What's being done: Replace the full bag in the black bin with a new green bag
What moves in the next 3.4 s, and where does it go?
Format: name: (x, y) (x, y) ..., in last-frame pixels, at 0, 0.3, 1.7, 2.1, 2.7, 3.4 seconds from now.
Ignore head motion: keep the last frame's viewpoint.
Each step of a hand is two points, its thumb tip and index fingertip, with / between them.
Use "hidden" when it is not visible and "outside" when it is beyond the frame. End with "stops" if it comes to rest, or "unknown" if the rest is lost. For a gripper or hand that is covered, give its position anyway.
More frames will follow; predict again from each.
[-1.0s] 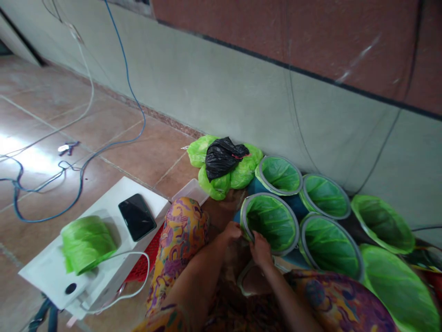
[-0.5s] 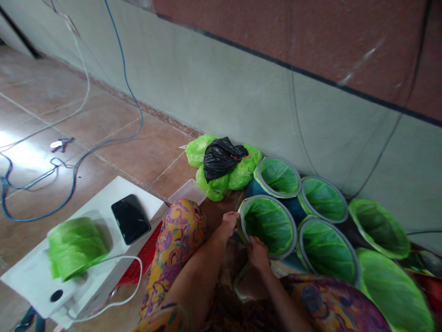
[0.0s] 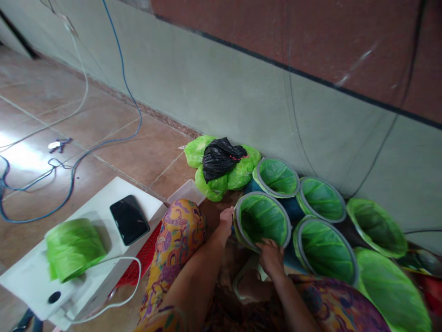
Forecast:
right hand: (265, 256)/(256, 244) (247, 246)/(246, 232) (248, 247)/(246, 236) (244, 243)/(239, 241) (242, 236)/(236, 234) (267, 242)/(268, 235)

